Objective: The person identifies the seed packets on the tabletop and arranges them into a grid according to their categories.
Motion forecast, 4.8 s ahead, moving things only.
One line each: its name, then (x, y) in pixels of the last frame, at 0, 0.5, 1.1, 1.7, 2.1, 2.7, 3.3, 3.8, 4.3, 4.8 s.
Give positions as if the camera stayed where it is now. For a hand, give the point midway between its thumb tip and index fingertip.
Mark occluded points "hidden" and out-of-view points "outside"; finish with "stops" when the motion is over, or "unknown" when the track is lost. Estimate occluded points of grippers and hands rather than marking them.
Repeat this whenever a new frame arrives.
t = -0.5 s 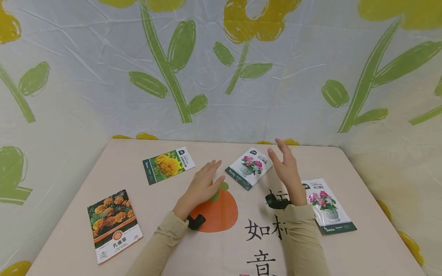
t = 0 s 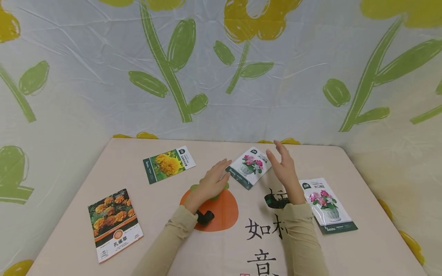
left hand: (238, 168) (245, 166) (251, 168) (251, 174) (252, 175) unknown

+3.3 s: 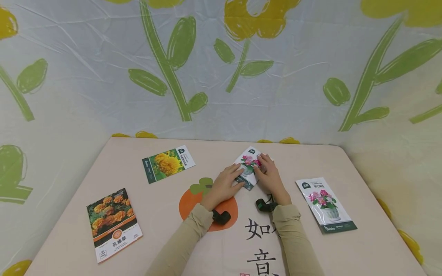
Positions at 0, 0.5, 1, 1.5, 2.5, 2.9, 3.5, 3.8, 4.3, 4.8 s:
right hand: (264, 162) (262, 162) (262, 162) (261, 163) (258, 164) (258, 164) (256, 163) stops

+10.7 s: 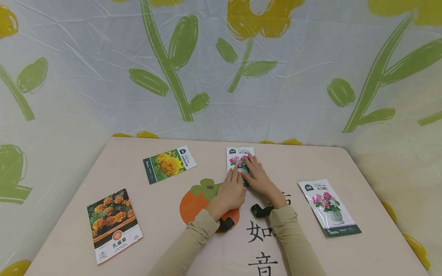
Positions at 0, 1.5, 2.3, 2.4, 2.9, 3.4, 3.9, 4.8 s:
left hand: (250, 180) (242, 177) stops

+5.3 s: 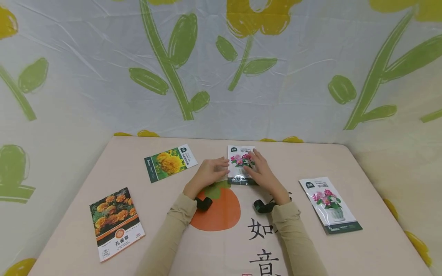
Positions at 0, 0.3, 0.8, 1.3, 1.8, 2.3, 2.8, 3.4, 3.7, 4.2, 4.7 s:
left hand: (236, 169) (225, 162) (200, 160) (176, 162) (165, 164) (166, 168) stops
right hand: (253, 160) (250, 155) (236, 144) (214, 142) (195, 156) (189, 166) (189, 167) (190, 169) (191, 170) (192, 172) (193, 174)

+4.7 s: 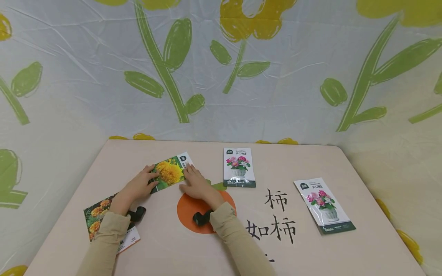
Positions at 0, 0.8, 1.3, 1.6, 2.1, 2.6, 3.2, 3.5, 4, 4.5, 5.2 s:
yellow marigold seed packet: (169, 172) (172, 177) (174, 180) (176, 181) (177, 184) (178, 186) (180, 187) (180, 188) (182, 189) stops
left hand: (166, 178) (169, 183) (172, 187) (173, 190) (175, 193) (176, 196) (175, 202) (177, 204) (179, 205) (182, 206) (183, 206)
right hand: (189, 176) (192, 180) (194, 183) (196, 185) (197, 187) (198, 187) (200, 186) (201, 186) (201, 186) (201, 186) (197, 188)

